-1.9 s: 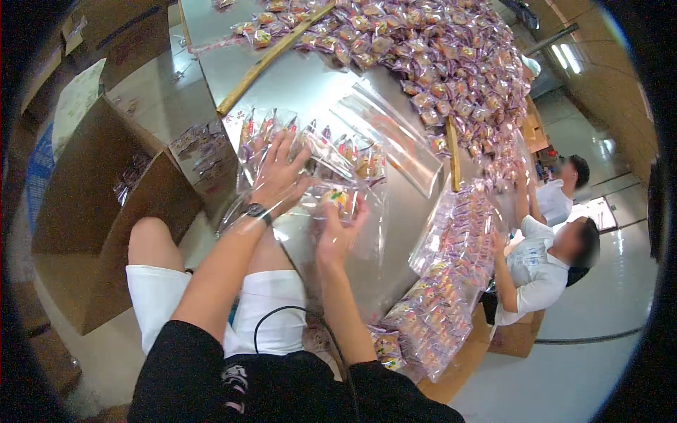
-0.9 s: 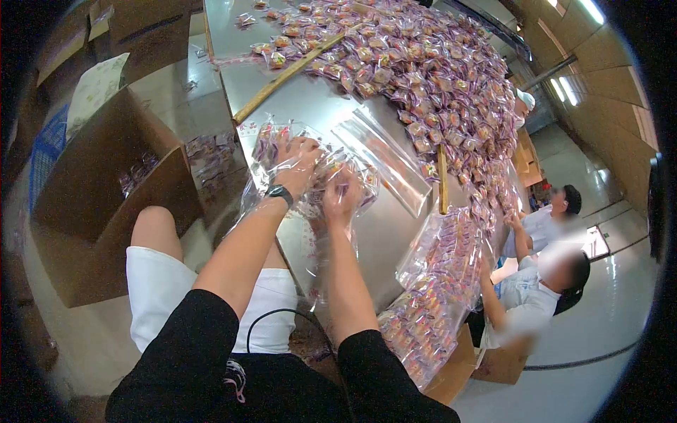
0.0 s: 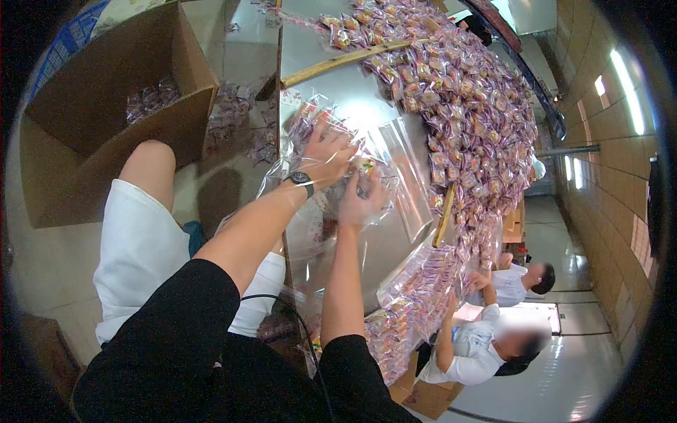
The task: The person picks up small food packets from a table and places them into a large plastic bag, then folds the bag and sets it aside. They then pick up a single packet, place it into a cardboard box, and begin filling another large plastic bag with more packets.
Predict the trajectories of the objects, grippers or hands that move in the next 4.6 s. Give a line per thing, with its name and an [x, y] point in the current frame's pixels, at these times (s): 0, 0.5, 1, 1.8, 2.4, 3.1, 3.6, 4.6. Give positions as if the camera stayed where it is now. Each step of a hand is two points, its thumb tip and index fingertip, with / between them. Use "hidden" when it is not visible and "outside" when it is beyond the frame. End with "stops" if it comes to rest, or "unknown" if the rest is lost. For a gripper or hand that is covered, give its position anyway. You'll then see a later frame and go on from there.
large clear plastic bag: [328, 192] [329, 190] [328, 188] [323, 188] [321, 194] [312, 189] [318, 190] [319, 195]
purple-edged snack packet: [366, 171] [364, 158] [374, 163] [380, 173] hidden hidden hidden hidden
left hand: [349, 161]/[354, 149] [342, 155]/[348, 142] [346, 160]/[362, 146] [352, 153]/[360, 144] [355, 167]/[365, 144] [370, 197]/[396, 188] [374, 191]/[395, 187] [332, 170]/[344, 141]
right hand: [356, 175]/[371, 170] [349, 167]/[366, 150] [348, 175]/[360, 147] [360, 173]/[375, 159] [330, 197]/[356, 184] [307, 230]/[327, 218] [305, 231]/[325, 218] [304, 225]/[326, 214]

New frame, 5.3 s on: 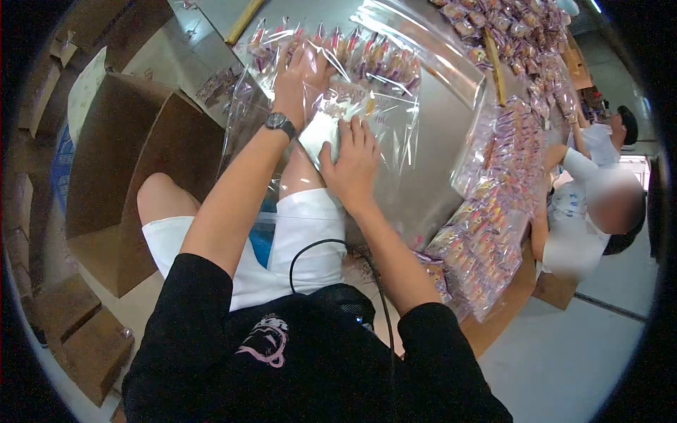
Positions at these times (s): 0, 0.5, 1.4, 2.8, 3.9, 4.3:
large clear plastic bag: [330, 114] [334, 108] [331, 108] [350, 98] stops
left hand: [324, 71]/[328, 45] [338, 75]/[347, 40] [177, 237]/[172, 222] [156, 194]/[149, 190] [204, 212]/[203, 216] [205, 204]/[204, 208]
right hand: [328, 145]/[346, 122] [331, 145]/[349, 122] [340, 156]/[343, 148] [298, 259]/[296, 226] [286, 221]/[288, 186] [290, 219]/[289, 186]

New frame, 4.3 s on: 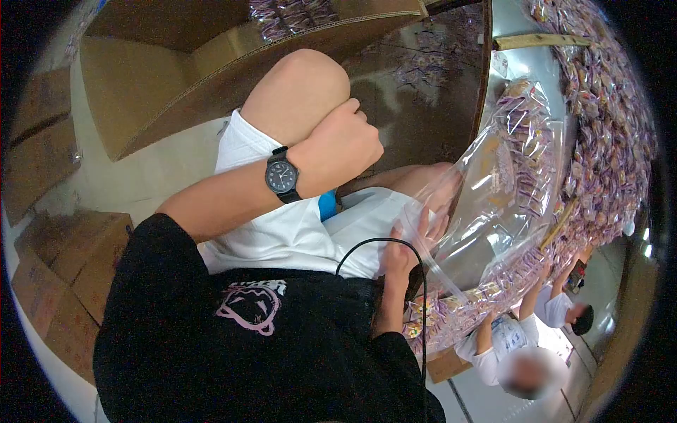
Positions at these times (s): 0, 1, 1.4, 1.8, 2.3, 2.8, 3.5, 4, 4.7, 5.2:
left hand: [355, 156]/[348, 156] [360, 111]/[356, 103] [360, 121]/[359, 108] [365, 120]/[361, 109] [368, 121]/[363, 108] [347, 160]/[362, 126] [311, 193]/[335, 152] [334, 136]/[344, 76] [354, 90]/[338, 60] [355, 86]/[339, 57]
right hand: [399, 223]/[426, 204] [399, 226]/[425, 207] [399, 225]/[424, 208] [398, 225]/[423, 208] [399, 225]/[421, 208] [396, 225]/[421, 209] [402, 224]/[422, 211] [401, 227]/[421, 209] [407, 235]/[416, 220] [404, 280]/[418, 272]

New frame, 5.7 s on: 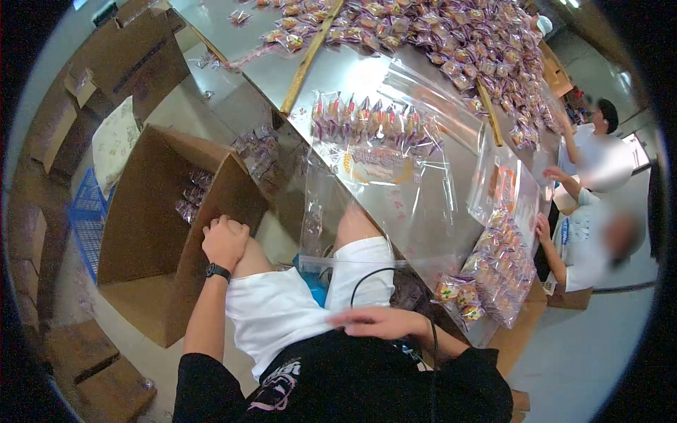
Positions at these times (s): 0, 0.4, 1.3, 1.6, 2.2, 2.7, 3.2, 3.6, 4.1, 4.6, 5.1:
large clear plastic bag: [374, 171] [374, 171] [384, 159] [385, 155] [378, 168] stops
handful of purple-edged snack packets: hidden hidden hidden hidden hidden hidden hidden hidden [348, 43] [351, 36] [359, 16]
left hand: [243, 228]/[226, 221] [244, 226]/[228, 218] [242, 226]/[228, 224] [245, 223]/[232, 222] [261, 223]/[244, 218] [301, 232]/[290, 224] [318, 199]/[301, 201] [314, 184]/[304, 184] [315, 196]/[319, 194] [316, 191]/[305, 197] [314, 205]/[307, 204]
right hand: [349, 328]/[337, 309] [406, 268]/[403, 249] [358, 196]/[362, 168] [354, 187]/[360, 160] [418, 218]/[426, 194] [437, 127]/[464, 101] [379, 55]/[403, 30] [330, 37]/[348, 21] [337, 41]/[352, 29] [336, 41]/[353, 32] [346, 23]/[361, 9]

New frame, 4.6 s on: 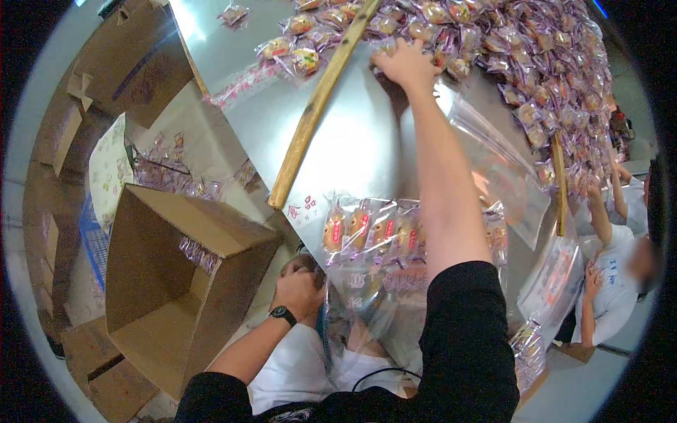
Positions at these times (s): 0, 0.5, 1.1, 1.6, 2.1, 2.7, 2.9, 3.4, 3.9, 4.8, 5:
handful of purple-edged snack packets: [397, 51] [412, 23] [419, 37] [418, 61] [517, 282] outside outside outside [448, 374] [391, 380] [409, 369]
purple-edged snack packet: hidden hidden hidden hidden hidden hidden hidden hidden [419, 374] [362, 390] hidden
left hand: [326, 287]/[314, 286] [324, 291]/[317, 284] [323, 287]/[322, 281] [334, 291]/[325, 288] [327, 300]/[318, 297] outside/[310, 409] outside/[366, 418] outside/[392, 406] outside/[366, 413] [340, 383]/[345, 371] [338, 374]/[344, 362]
right hand: [374, 59]/[400, 43] [390, 33]/[416, 11] [412, 61]/[417, 42] [418, 81]/[423, 49] [451, 284]/[481, 259] outside/[384, 401] outside/[398, 413] outside/[421, 407] [425, 386]/[446, 363] [385, 394]/[384, 367] [402, 382]/[403, 361]

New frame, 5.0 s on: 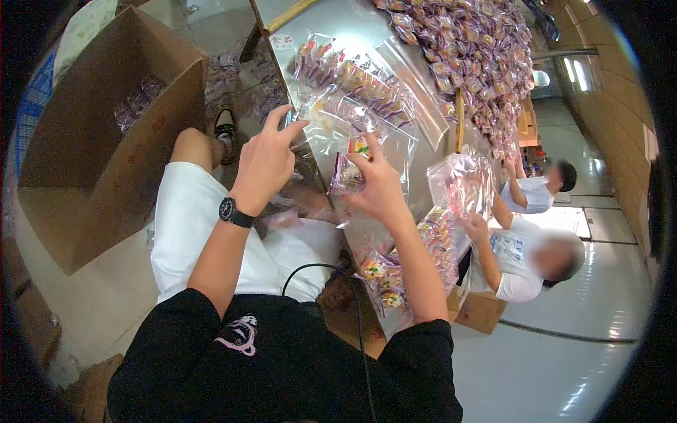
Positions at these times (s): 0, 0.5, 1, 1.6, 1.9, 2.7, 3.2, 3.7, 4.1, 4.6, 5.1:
large clear plastic bag: [341, 122] [337, 126] [339, 129] [361, 120] [383, 132] [378, 129] [344, 114] [352, 125] [362, 140] stops
handful of purple-edged snack packets: [351, 167] [350, 163] [360, 133] [360, 145] hidden hidden [357, 126] [371, 136] [389, 164] stops
purple-edged snack packet: hidden hidden hidden hidden hidden hidden hidden [288, 173] [302, 210] [293, 226] [288, 236]
left hand: [289, 150]/[303, 125] [297, 128]/[294, 117] [229, 146]/[230, 149] [251, 205]/[251, 192] [256, 198]/[251, 194] [256, 183]/[253, 184] [250, 131]/[237, 103] [306, 185]/[291, 150] [317, 216]/[314, 191] [307, 232]/[306, 218] [302, 236]/[302, 222]
right hand: [342, 193]/[347, 154] [339, 181]/[349, 151] [341, 139]/[371, 110] [329, 155]/[361, 130] [320, 164]/[347, 142] [318, 166]/[337, 146] [334, 143]/[362, 118] [355, 154]/[389, 142] [322, 135]/[358, 116] [309, 124]/[330, 103] [310, 127]/[326, 105]

